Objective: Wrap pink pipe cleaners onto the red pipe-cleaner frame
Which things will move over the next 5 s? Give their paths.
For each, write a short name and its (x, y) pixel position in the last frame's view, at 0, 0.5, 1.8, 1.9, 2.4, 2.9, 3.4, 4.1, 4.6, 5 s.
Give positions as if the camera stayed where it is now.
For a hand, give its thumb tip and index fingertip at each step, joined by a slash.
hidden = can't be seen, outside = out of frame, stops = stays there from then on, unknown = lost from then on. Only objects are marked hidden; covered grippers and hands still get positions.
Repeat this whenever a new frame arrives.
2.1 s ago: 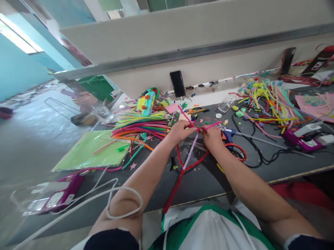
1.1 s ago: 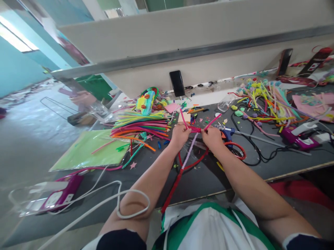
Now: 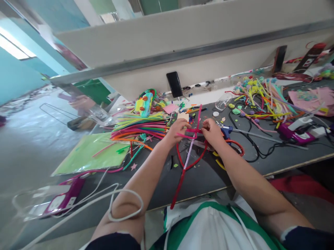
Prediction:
red pipe-cleaner frame with lilac center strip: (189, 154) (190, 154) (194, 153) (194, 151) (196, 150) (188, 122) (168, 126) (162, 122) (174, 127) (173, 128)
pink pipe cleaner: (195, 131) (195, 132) (193, 128) (193, 126) (195, 125) (184, 94) (158, 94) (144, 92) (160, 100) (158, 102)
left hand: (186, 129)/(192, 128) (196, 129)/(200, 126) (186, 130)/(185, 131) (186, 127)/(184, 125) (190, 127)/(189, 127) (176, 99)/(175, 96) (128, 89)/(154, 93) (135, 104)/(140, 89) (142, 118)/(147, 91) (140, 109)/(152, 97)
right hand: (203, 130)/(201, 126) (198, 138)/(195, 139) (202, 126)/(204, 129) (202, 126)/(203, 128) (203, 126)/(205, 126) (220, 114)/(212, 108) (195, 144)/(192, 137) (179, 122)/(174, 110) (182, 133)/(179, 127) (181, 135)/(178, 128)

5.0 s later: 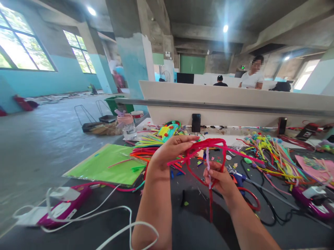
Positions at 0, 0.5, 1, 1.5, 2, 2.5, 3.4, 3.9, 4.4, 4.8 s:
red pipe-cleaner frame with lilac center strip: (208, 165) (203, 168) (201, 169) (200, 170) (195, 168) (201, 161) (214, 152) (222, 149) (213, 160) (206, 166)
pink pipe cleaner: (206, 144) (202, 146) (200, 145) (197, 147) (194, 143) (198, 139) (216, 133) (227, 131) (217, 141) (209, 142)
left hand: (195, 146)/(201, 138) (199, 148)/(203, 146) (196, 147)/(194, 152) (195, 144)/(196, 153) (192, 145)/(193, 147) (193, 140)/(195, 139) (199, 143)/(197, 144) (208, 144)/(207, 146) (220, 146)/(218, 149) (217, 142)/(214, 148)
right hand: (209, 172)/(206, 164) (205, 175)/(202, 168) (203, 177)/(200, 169) (203, 178)/(200, 170) (197, 182)/(191, 170) (202, 175)/(197, 166) (210, 166)/(209, 157) (213, 162)/(214, 155) (204, 177)/(203, 174) (220, 180)/(221, 166)

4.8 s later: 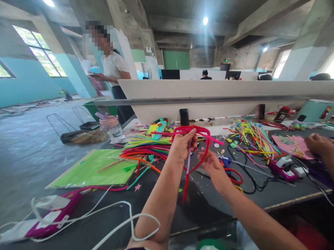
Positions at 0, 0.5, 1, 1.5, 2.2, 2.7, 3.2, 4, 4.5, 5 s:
red pipe-cleaner frame with lilac center strip: (190, 151) (192, 149) (197, 149) (199, 150) (194, 155) (197, 151) (200, 148) (200, 157) (200, 159) (198, 160)
pink pipe cleaner: (191, 131) (195, 130) (199, 132) (202, 132) (201, 132) (200, 130) (204, 136) (208, 138) stops
left hand: (197, 129)/(196, 135) (201, 130)/(200, 131) (208, 134)/(208, 137) (209, 133)/(209, 137) (202, 132)/(203, 137) (204, 130)/(205, 134) (213, 138)/(211, 142) (211, 139)/(210, 145) (212, 140)/(210, 146) (210, 138)/(209, 140)
right hand: (204, 162)/(204, 150) (224, 144)/(220, 143) (212, 140)/(213, 144) (216, 137)/(219, 127) (225, 140)/(222, 135) (221, 148)/(215, 139) (211, 155)/(210, 157) (223, 147)/(218, 141) (223, 149)/(222, 148) (240, 143)/(238, 144)

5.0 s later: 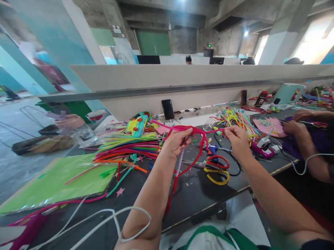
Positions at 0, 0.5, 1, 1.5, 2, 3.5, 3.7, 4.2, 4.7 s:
red pipe-cleaner frame with lilac center strip: (183, 154) (187, 154) (187, 153) (189, 153) (190, 153) (185, 141) (187, 138) (193, 137) (192, 140)
pink pipe cleaner: (191, 130) (193, 134) (193, 133) (196, 134) (197, 134) (202, 130) (205, 130) (208, 129) (204, 133)
left hand: (194, 129)/(193, 132) (200, 136)/(199, 139) (202, 136)/(200, 143) (205, 138)/(202, 143) (205, 137)/(202, 142) (207, 146)/(208, 150) (207, 148)/(209, 153) (213, 151)/(214, 147) (208, 147)/(212, 147)
right hand: (224, 131)/(223, 133) (206, 133)/(203, 140) (208, 144)/(207, 146) (207, 142)/(208, 146) (208, 146)/(210, 148) (208, 144)/(210, 143) (210, 146)/(210, 144) (212, 138)/(214, 140) (207, 143)/(211, 145)

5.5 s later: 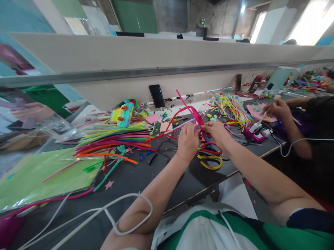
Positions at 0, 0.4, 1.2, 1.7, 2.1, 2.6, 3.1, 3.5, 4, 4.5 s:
red pipe-cleaner frame with lilac center strip: (181, 125) (183, 125) (185, 127) (182, 144) (180, 148) (178, 146) (181, 147) (184, 148) (189, 150) (193, 149)
pink pipe cleaner: (197, 117) (199, 117) (194, 117) (187, 120) (183, 124) (178, 123) (181, 126) (183, 126) (189, 129) (189, 128)
left hand: (198, 131)/(198, 128) (200, 136)/(202, 130) (197, 128)/(195, 133) (184, 121)/(183, 123) (181, 126)/(179, 122) (175, 124)/(173, 127) (179, 126)/(175, 129) (182, 127)/(179, 130) (189, 129)/(185, 132) (182, 130)/(184, 132)
right hand: (198, 127)/(203, 130) (200, 126)/(204, 128) (199, 126)/(204, 126) (201, 126)/(204, 127) (194, 126)/(196, 127) (191, 126)/(193, 130) (192, 127)/(192, 132) (192, 127)/(193, 131) (191, 131)/(193, 132) (193, 129)/(194, 130)

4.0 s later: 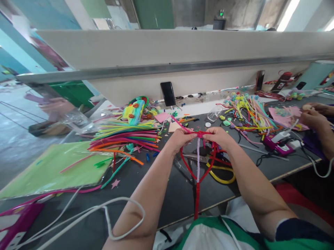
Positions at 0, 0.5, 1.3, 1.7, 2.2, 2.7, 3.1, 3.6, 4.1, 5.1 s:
red pipe-cleaner frame with lilac center strip: (198, 158) (202, 158) (202, 153) (203, 151) (203, 150) (201, 152) (201, 153) (199, 154) (196, 155) (200, 164)
pink pipe cleaner: (199, 134) (200, 132) (200, 130) (203, 128) (202, 126) (201, 128) (201, 128) (199, 129) (199, 131) (192, 137)
left hand: (200, 135)/(195, 136) (192, 136)/(194, 137) (190, 132)/(192, 123) (196, 148)/(199, 140) (189, 134)/(191, 130) (196, 140)/(198, 132) (199, 142)/(200, 138) (179, 125)/(182, 126) (196, 136)/(197, 132) (158, 121)/(171, 117)
right hand: (202, 136)/(204, 138) (204, 135)/(206, 135) (206, 133)/(208, 133) (208, 131)/(210, 132) (212, 130)/(214, 131) (209, 132)/(210, 133) (208, 133)/(209, 134) (208, 133)/(208, 134) (205, 134)/(207, 135) (199, 139)/(202, 138)

